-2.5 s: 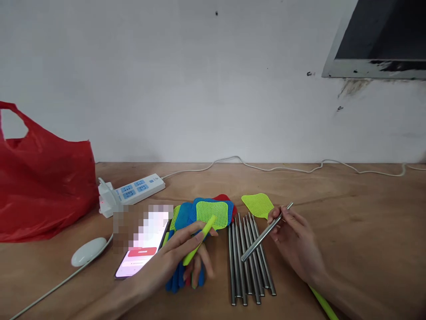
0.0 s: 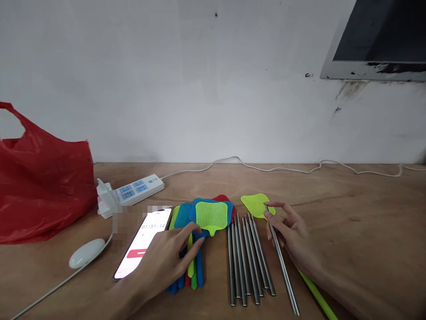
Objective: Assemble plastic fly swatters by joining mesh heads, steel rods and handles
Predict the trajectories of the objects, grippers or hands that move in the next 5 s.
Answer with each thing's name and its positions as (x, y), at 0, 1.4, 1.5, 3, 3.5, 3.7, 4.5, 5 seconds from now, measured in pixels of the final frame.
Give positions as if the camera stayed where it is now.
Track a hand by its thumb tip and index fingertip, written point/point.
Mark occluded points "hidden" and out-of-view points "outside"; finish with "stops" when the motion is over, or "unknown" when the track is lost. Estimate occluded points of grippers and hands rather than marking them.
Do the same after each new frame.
steel rod: (281, 260) (265, 255) stops
lime green mesh swatter head: (256, 204) (266, 201) (264, 200) (294, 203) (292, 209) (301, 205) (295, 220) (309, 217)
steel rod: hidden hidden hidden (249, 227) (246, 241) (247, 237) (244, 248) (247, 245)
lime green plastic handle: (319, 297) (315, 287) (316, 287) (213, 248) (211, 264) (203, 265) (204, 270) (198, 271)
left hand: (201, 238)/(200, 235) (200, 242)/(204, 246) (200, 242)/(203, 246) (208, 252)/(213, 245) (240, 253)/(217, 274) (230, 256)/(207, 276) (228, 262)/(205, 283) (220, 264)/(199, 284)
right hand: (265, 210)/(265, 207) (280, 221)/(281, 225) (279, 220)/(281, 225) (263, 218)/(260, 218) (258, 231)/(255, 232) (268, 222)/(268, 223) (255, 236)/(251, 238) (269, 229)/(263, 231)

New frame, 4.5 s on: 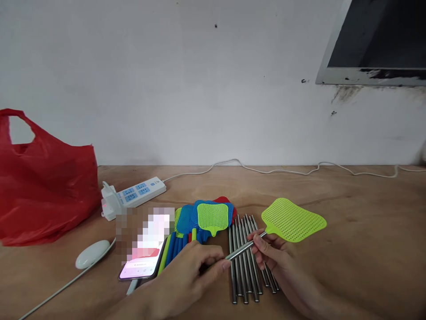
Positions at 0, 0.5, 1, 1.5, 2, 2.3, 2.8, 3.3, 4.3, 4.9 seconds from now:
lime green mesh swatter head: (293, 220) (305, 216) (316, 213) (304, 216) (290, 222) (295, 219) (307, 195) (272, 190) (220, 237) (220, 235)
steel rod: (245, 247) (248, 244) (252, 245) (247, 243) (244, 248) (249, 246) (270, 232) (262, 254) (289, 274) (284, 271)
lime green plastic handle: (208, 268) (202, 269) (206, 268) (203, 266) (217, 264) (223, 263) (205, 255) (181, 247) (188, 263) (188, 263)
left hand: (230, 261)/(209, 281) (223, 262)/(203, 282) (228, 266)/(206, 283) (217, 265)/(208, 283) (229, 262)/(222, 283) (238, 262)/(233, 283) (218, 244)/(201, 271) (192, 228)/(190, 220) (198, 220)/(218, 216) (212, 220)/(204, 240)
right hand: (255, 235)/(251, 237) (269, 228)/(263, 231) (276, 227)/(271, 228) (287, 215)/(273, 221) (268, 224)/(256, 240) (259, 235)/(250, 243) (282, 205)/(281, 213) (262, 209)/(263, 227) (255, 249)/(270, 273) (248, 251)/(268, 279)

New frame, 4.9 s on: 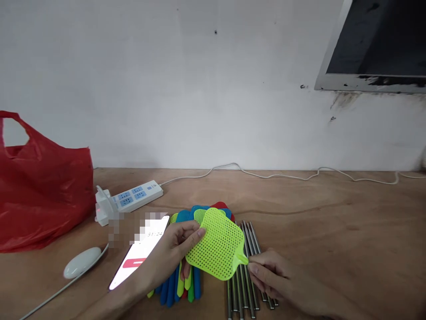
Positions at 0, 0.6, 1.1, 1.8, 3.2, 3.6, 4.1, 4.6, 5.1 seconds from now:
lime green mesh swatter head: (216, 244) (215, 243) (214, 247) (216, 241) (224, 226) (212, 224) (207, 223) stops
steel rod: (282, 287) (277, 284) (295, 294) (324, 310) (287, 271) (289, 275) (291, 274) (287, 273) (246, 244)
left hand: (208, 228)/(199, 249) (187, 235)/(207, 225) (201, 236)/(192, 249) (195, 227)/(203, 221) (200, 226)/(201, 214) (200, 227)/(204, 226) (195, 225)/(196, 228) (193, 226)/(195, 227) (203, 240)/(203, 249)
right hand: (244, 263)/(266, 293) (250, 259)/(264, 295) (243, 270)/(260, 307) (245, 261)/(259, 296) (254, 237)/(240, 235) (253, 236)/(242, 235) (260, 225)/(252, 243) (268, 219)/(261, 233) (264, 221)/(258, 227)

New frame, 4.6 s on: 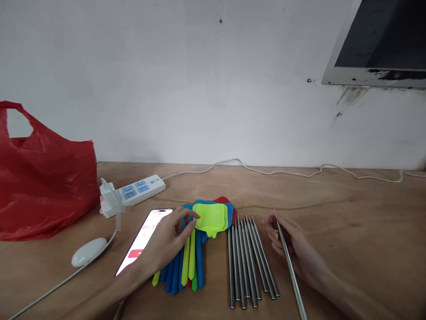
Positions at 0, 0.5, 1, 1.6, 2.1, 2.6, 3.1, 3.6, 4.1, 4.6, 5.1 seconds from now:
steel rod: (290, 266) (249, 238) (288, 255) (266, 246) (272, 257) stops
steel rod: (231, 268) (231, 268) (231, 268) (231, 268) (229, 280) (221, 282) (217, 280) (219, 278) (222, 261) (240, 271) (250, 260)
left hand: (197, 220)/(198, 220) (206, 232)/(206, 241) (212, 260)/(217, 265) (225, 302)/(241, 272) (225, 307)/(242, 287) (223, 293)/(230, 293) (220, 302)/(222, 294) (210, 297)/(218, 290) (206, 281)/(211, 274) (217, 286)/(218, 281) (200, 233)/(194, 241)
right hand: (272, 214)/(265, 227) (268, 216)/(261, 222) (267, 210)/(265, 208) (261, 228)/(252, 219) (261, 228)/(251, 228) (261, 228)/(254, 234) (261, 228)/(254, 234) (261, 228)/(256, 235) (263, 226)/(257, 232) (256, 253)/(246, 250) (268, 222)/(263, 231)

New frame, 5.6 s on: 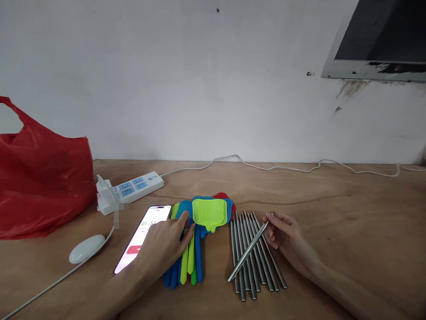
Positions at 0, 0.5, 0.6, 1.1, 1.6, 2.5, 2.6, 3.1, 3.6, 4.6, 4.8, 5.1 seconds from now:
lime green plastic handle: (184, 264) (189, 273) (191, 278) (202, 291) (205, 279) (203, 279) (209, 277) (220, 261) (229, 244) (269, 264) (293, 269) (295, 272)
steel rod: (250, 249) (255, 249) (256, 249) (257, 246) (248, 232) (241, 252) (248, 244) (253, 232) (260, 220) (271, 224) (273, 220) (272, 224)
left hand: (190, 223)/(184, 229) (207, 245)/(194, 252) (212, 255)/(198, 260) (217, 274)/(212, 273) (224, 269)/(223, 260) (227, 267)/(221, 259) (224, 260)/(221, 257) (222, 267)/(222, 258) (219, 260)/(209, 284) (210, 251)/(215, 240) (208, 242)/(213, 221) (205, 241)/(212, 226)
right hand: (267, 214)/(263, 223) (270, 208)/(268, 221) (270, 208)/(270, 221) (272, 208)/(270, 218) (271, 211)/(267, 217) (259, 236)/(253, 241) (265, 225)/(258, 231) (265, 222)/(255, 221) (270, 212)/(261, 214) (269, 212)/(264, 226) (269, 209)/(264, 222) (268, 212)/(261, 224)

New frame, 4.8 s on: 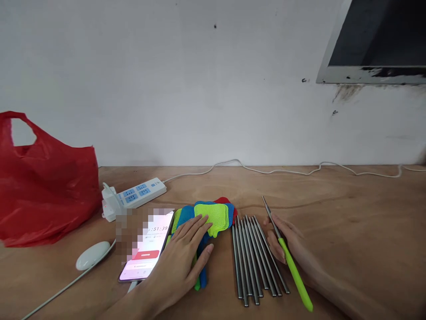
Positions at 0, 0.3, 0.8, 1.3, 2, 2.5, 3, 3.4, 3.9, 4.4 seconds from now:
lime green mesh swatter head: (211, 218) (210, 222) (211, 228) (210, 228) (209, 236) (207, 228) (206, 230) (205, 223) (203, 226) (207, 229)
lime green plastic handle: (296, 274) (298, 277) (300, 278) (301, 279) (302, 280) (306, 285) (309, 297) (307, 291) (303, 292) (297, 294)
steel rod: (274, 224) (273, 228) (272, 230) (270, 230) (271, 231) (263, 243) (248, 262) (251, 254) (251, 256) (251, 259)
left hand: (210, 247)/(215, 226) (207, 246)/(214, 231) (210, 249)/(213, 229) (188, 254)/(212, 224) (199, 263)/(205, 239) (211, 250)/(205, 220) (214, 249)/(204, 219) (205, 230)/(198, 207) (196, 221)/(196, 201) (199, 226)/(198, 206)
right hand: (270, 214)/(265, 227) (269, 216)/(262, 229) (267, 216)/(261, 231) (265, 218)/(259, 234) (265, 218)/(260, 234) (258, 232)/(245, 242) (254, 262)/(238, 257) (252, 253)/(243, 249) (254, 256)/(240, 254) (253, 257)/(241, 255)

